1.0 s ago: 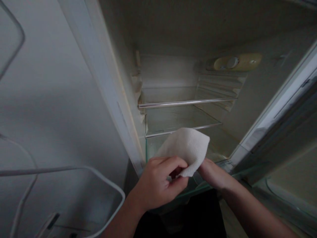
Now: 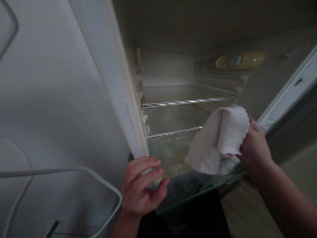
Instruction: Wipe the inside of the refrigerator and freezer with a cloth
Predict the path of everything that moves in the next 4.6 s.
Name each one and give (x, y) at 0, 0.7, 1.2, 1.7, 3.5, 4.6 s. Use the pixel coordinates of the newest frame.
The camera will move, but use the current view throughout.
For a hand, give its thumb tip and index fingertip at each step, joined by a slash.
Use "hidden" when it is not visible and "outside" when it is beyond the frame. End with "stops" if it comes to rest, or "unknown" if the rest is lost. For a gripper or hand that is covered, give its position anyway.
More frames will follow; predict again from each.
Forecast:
white cloth: (220, 138) (170, 159) (182, 153) (190, 153) (190, 157) (204, 162)
left hand: (163, 178)/(162, 173) (153, 161)/(135, 151) (152, 162)/(137, 157) unknown
right hand: (230, 120)/(236, 119) (177, 170)/(165, 157) (185, 161)/(174, 146) (193, 164)/(178, 147) (189, 163)/(181, 146) (221, 174)/(193, 149)

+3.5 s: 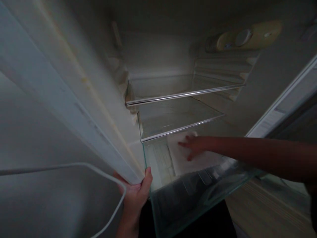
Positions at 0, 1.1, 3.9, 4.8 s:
white cloth: (191, 155) (206, 158) (195, 164) (189, 133)
right hand: (190, 162)/(179, 143) (224, 170)/(192, 145) (183, 157)/(183, 160) (187, 137)/(182, 134)

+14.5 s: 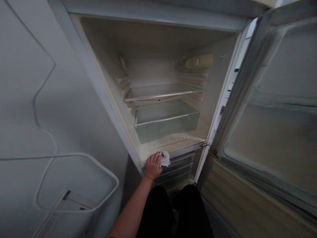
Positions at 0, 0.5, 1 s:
white cloth: (165, 159) (165, 158) (180, 180)
left hand: (163, 163)/(163, 156) (162, 162)/(163, 156) (172, 162)/(177, 159)

